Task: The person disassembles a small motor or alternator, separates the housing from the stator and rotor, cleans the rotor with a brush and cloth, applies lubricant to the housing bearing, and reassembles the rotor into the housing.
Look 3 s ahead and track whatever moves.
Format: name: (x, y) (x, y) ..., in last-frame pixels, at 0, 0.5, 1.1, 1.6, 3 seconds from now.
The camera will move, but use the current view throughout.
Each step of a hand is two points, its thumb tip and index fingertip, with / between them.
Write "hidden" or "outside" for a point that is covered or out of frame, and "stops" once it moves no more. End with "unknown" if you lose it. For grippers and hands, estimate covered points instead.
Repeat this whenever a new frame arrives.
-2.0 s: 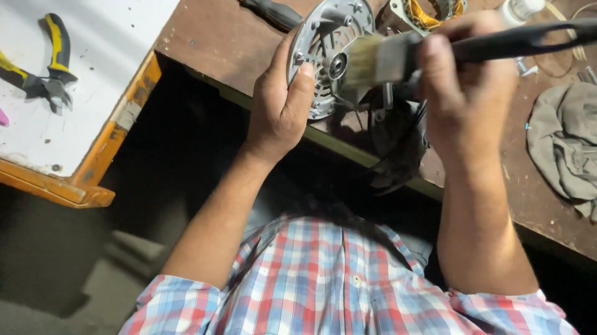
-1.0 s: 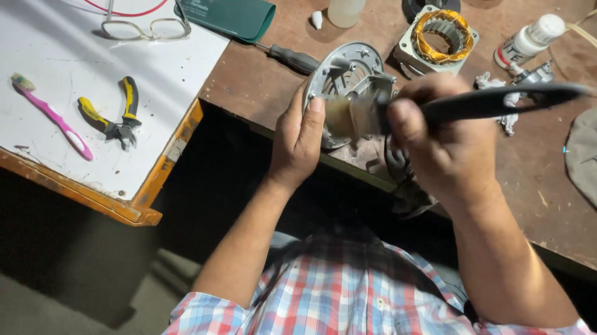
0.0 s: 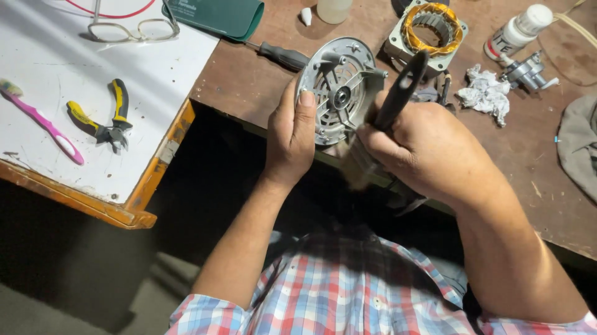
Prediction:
black-handled paintbrush: (384, 119) (409, 90) (387, 123) (401, 121) (398, 119)
right hand: (376, 122)/(385, 130) (388, 88)/(401, 90) (362, 127)/(374, 123) (368, 126)/(378, 126) (365, 110)/(377, 114)

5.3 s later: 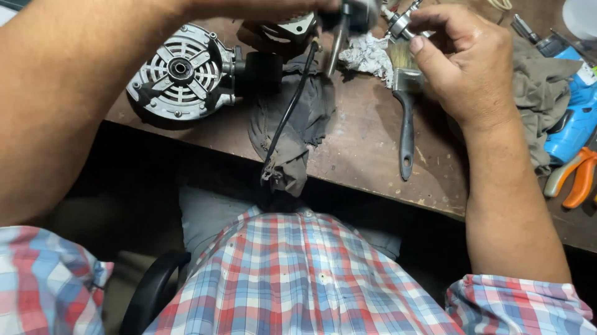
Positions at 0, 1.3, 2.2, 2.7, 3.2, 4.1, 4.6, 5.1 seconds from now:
metal rotor with shaft: (354, 14) (329, 122) (347, 117) (337, 119) stops
small crumpled white rag: (368, 56) (368, 56) (357, 47) (373, 43) (393, 37) (387, 40) (394, 33) (389, 74)
translucent squeeze bottle: hidden outside outside outside outside (340, 26) hidden hidden
left hand: (354, 35)/(353, 37) (328, 149)/(339, 100) (354, 152)/(358, 97) outside (266, 17)/outside (301, 27)/(305, 9) unknown
right hand: (417, 41)/(413, 17) (352, 122)/(352, 113) (365, 64)/(365, 51) (386, 57)/(373, 29) (400, 37)/(390, 25) (392, 42)/(384, 37) (398, 44)/(396, 23) (387, 90)/(379, 67)

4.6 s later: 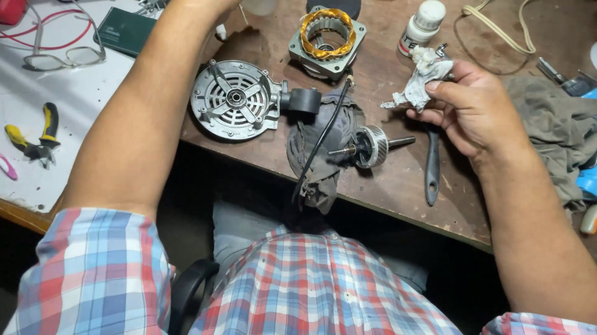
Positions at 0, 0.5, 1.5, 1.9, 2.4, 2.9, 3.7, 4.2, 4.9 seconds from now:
metal rotor with shaft: (370, 147) (370, 147) (364, 149) (362, 149) (362, 150) (360, 153) (361, 151) (361, 150) (361, 156)
small crumpled white rag: (423, 78) (418, 112) (381, 147) (411, 118) (399, 141) (395, 127) (387, 150) (401, 151) (392, 150)
right hand: (426, 88)/(424, 70) (415, 126)/(408, 106) (383, 152)/(379, 132) (408, 125)/(406, 101) (394, 151)/(381, 133) (405, 132)/(397, 117) (391, 158)/(405, 151) (406, 156)/(419, 148) (387, 162)/(408, 159)

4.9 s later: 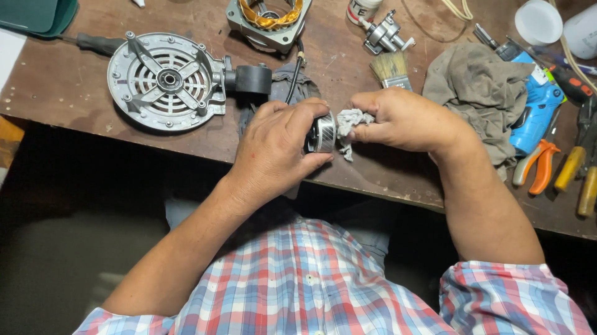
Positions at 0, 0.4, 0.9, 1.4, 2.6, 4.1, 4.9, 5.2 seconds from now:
metal rotor with shaft: (323, 133) (320, 133) (330, 124) (344, 118) (319, 129) stops
small crumpled white rag: (353, 125) (355, 127) (378, 112) (360, 74) hidden hidden hidden hidden
small white plastic bottle: (363, 9) (363, 9) (363, 9) (363, 9) (282, 76) (132, 109) (58, 58) (69, 61)
white screw cap: outside outside outside outside (294, 53) (80, 111) (8, 32) (22, 38)
grey and orange screwdriver: (92, 43) (92, 43) (92, 43) (92, 43) (92, 43) (92, 43) (124, 18) (136, 9)
left hand: (328, 162)/(323, 114) (329, 163)/(321, 113) (340, 149)/(321, 105) (358, 152)/(334, 89) (239, 126)/(172, 68) (123, 149)/(133, 116) (56, 62)/(20, 49) (68, 67)/(19, 48)
right hand: (348, 137)/(369, 132) (358, 137)/(365, 132) (382, 121)/(384, 115) (359, 85)/(367, 48) (287, 71)/(307, 33) (86, 135)/(52, 66) (130, 47)/(152, 41) (160, 20)/outside

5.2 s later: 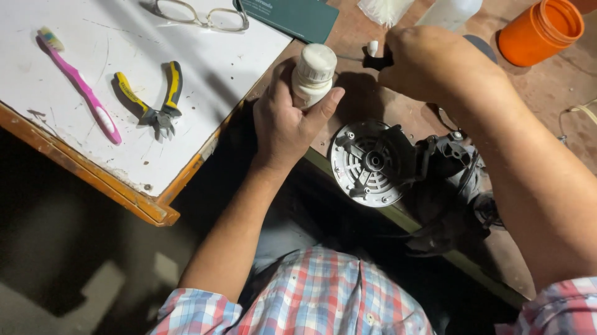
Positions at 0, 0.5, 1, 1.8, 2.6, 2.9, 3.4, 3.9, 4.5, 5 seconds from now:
small white plastic bottle: (312, 81) (315, 89) (328, 86) (333, 99) (334, 92) (321, 82) (325, 100) (322, 107) (352, 127) (377, 115)
white screw cap: (317, 61) (319, 71) (314, 71) (336, 83) (374, 76) (368, 61) (379, 81) stops
grey and orange screwdriver: (378, 61) (342, 26) outside hidden (376, 77) (368, 61) (494, 119) (459, 160) (447, 159) (450, 147)
dark green glasses case: (292, 15) (292, 15) outside hidden hidden hidden hidden hidden hidden hidden
left hand: (338, 94)/(300, 64) (341, 103)/(301, 70) (337, 98)/(299, 69) (349, 113)/(313, 76) (349, 121)/(342, 81) (348, 111)/(328, 64) (338, 127)/(345, 79) (335, 130)/(342, 88) (327, 138)/(376, 105) (358, 120)/(410, 107)
right hand: (387, 74)/(402, 57) (325, 34)/(338, 42) outside outside/(413, 16) (363, 101)/(360, 80) (353, 86)/(360, 60) (485, 133)/(477, 106) (471, 175)/(462, 153) (458, 179)/(469, 148) (476, 158)/(469, 143)

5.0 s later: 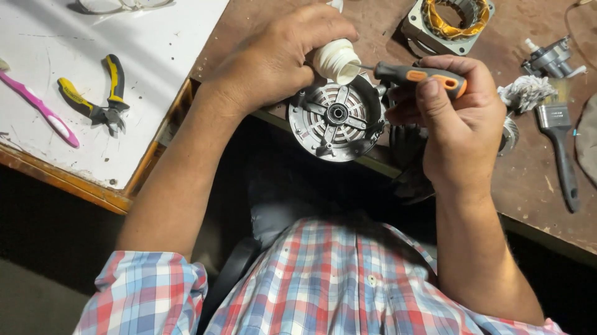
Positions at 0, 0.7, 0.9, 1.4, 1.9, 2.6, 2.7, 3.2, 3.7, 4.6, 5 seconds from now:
small white plastic bottle: (334, 61) (331, 59) (326, 59) (321, 62) (324, 68) (328, 76) (327, 76) (332, 78) stops
grey and orange screwdriver: (403, 74) (439, 95) (445, 107) (420, 141) (431, 148) (390, 104) (401, 110) (436, 143) (427, 154) (393, 110) (416, 118)
left hand: (307, 69)/(355, 40) (306, 73)/(349, 40) (304, 74)/(340, 40) (297, 75)/(331, 38) (295, 78)/(335, 46) (297, 81)/(341, 57) (298, 81)/(341, 54) (301, 78)/(344, 53) (302, 76)/(344, 55) (305, 81)/(349, 55) (306, 82)/(345, 52)
right hand: (428, 80)/(428, 66) (486, 101)/(479, 94) (494, 117)/(489, 104) (448, 159)/(462, 141) (456, 166)/(476, 147) (418, 110)/(416, 102) (438, 119)/(429, 112) (480, 156)/(474, 148) (452, 172)/(461, 155) (400, 124)/(415, 108) (457, 129)/(448, 120)

